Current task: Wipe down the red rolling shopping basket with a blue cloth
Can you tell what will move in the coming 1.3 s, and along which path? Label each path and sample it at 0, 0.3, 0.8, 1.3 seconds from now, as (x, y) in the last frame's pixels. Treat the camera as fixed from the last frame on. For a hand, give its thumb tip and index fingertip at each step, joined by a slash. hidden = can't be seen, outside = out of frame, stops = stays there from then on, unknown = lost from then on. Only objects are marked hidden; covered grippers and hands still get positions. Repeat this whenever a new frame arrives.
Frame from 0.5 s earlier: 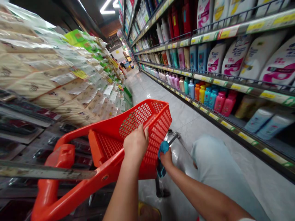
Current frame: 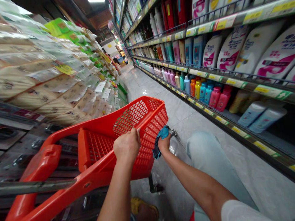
red rolling shopping basket: (119, 140) (117, 142) (120, 142) (125, 137)
blue cleaning cloth: (161, 140) (163, 128) (172, 123) (184, 127)
left hand: (137, 131)/(134, 137) (135, 135)/(132, 141) (134, 140)/(130, 146) (131, 145)/(127, 149)
right hand: (161, 137)/(164, 131) (163, 129)/(168, 121) (170, 120)/(171, 116) (180, 121)/(178, 120)

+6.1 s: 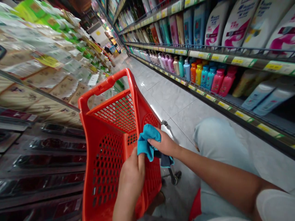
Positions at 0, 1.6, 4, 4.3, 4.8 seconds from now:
red rolling shopping basket: (122, 147) (124, 143) (121, 150) (122, 147) (126, 141)
blue cleaning cloth: (151, 142) (161, 132) hidden (157, 117) (170, 114)
left hand: (141, 151)/(144, 152) (140, 149)/(142, 158) (143, 152)/(143, 160) (142, 159)/(142, 167) (131, 161)/(131, 162)
right hand: (149, 141)/(147, 135) (159, 125)/(156, 121) unknown

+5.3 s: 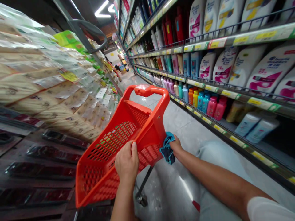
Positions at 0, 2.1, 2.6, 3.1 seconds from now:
red rolling shopping basket: (127, 144) (113, 159) (104, 166) (92, 175)
blue cleaning cloth: hidden (89, 203) (139, 136) (142, 155)
left hand: (134, 144)/(135, 144) outside/(97, 209) unknown

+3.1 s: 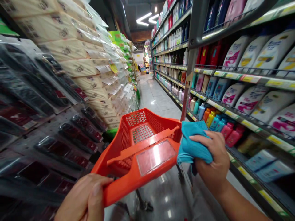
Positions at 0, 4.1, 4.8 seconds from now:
blue cleaning cloth: (193, 144) (173, 174) (166, 164)
right hand: (192, 150)/(185, 144) (170, 172)/(167, 161) (166, 164)/(167, 152)

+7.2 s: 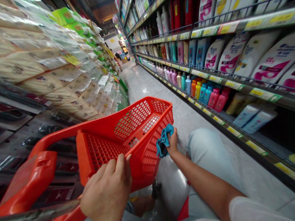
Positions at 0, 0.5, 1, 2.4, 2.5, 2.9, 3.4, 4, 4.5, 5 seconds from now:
red rolling shopping basket: (122, 144) (123, 146) (129, 136) (135, 137) (138, 139) (133, 146) (132, 149) (123, 146) (125, 150) (127, 150)
blue cleaning cloth: (164, 141) (180, 125) (182, 119) (190, 124) (191, 127) (200, 146) (154, 136) (148, 154) (161, 180) (161, 170)
left hand: (124, 162)/(122, 167) (127, 167)/(122, 164) (113, 153)/(112, 156) (122, 157)/(124, 164) (121, 156)/(122, 165) (114, 155)/(115, 168) (109, 157)/(115, 168) (105, 163)/(114, 172) (106, 161)/(115, 169) (106, 157)/(114, 166)
right hand: (169, 132)/(168, 129) (186, 116)/(187, 113) (186, 111)/(182, 107) (188, 115)/(184, 116) unknown

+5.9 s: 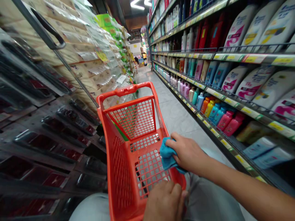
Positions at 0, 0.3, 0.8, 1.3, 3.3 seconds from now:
red rolling shopping basket: (138, 150) (139, 145) (145, 139) (148, 135) (157, 123)
blue cleaning cloth: (169, 156) (158, 111) (170, 142) (169, 145) (174, 128)
left hand: (182, 193)/(181, 198) (178, 191)/(176, 199) (169, 148)/(164, 142) (165, 140)/(161, 135) (169, 134)/(164, 128)
right hand: (172, 149)/(168, 148) (161, 110)/(158, 105) (170, 137)/(169, 135) (168, 143)/(166, 139) (175, 131)/(178, 125)

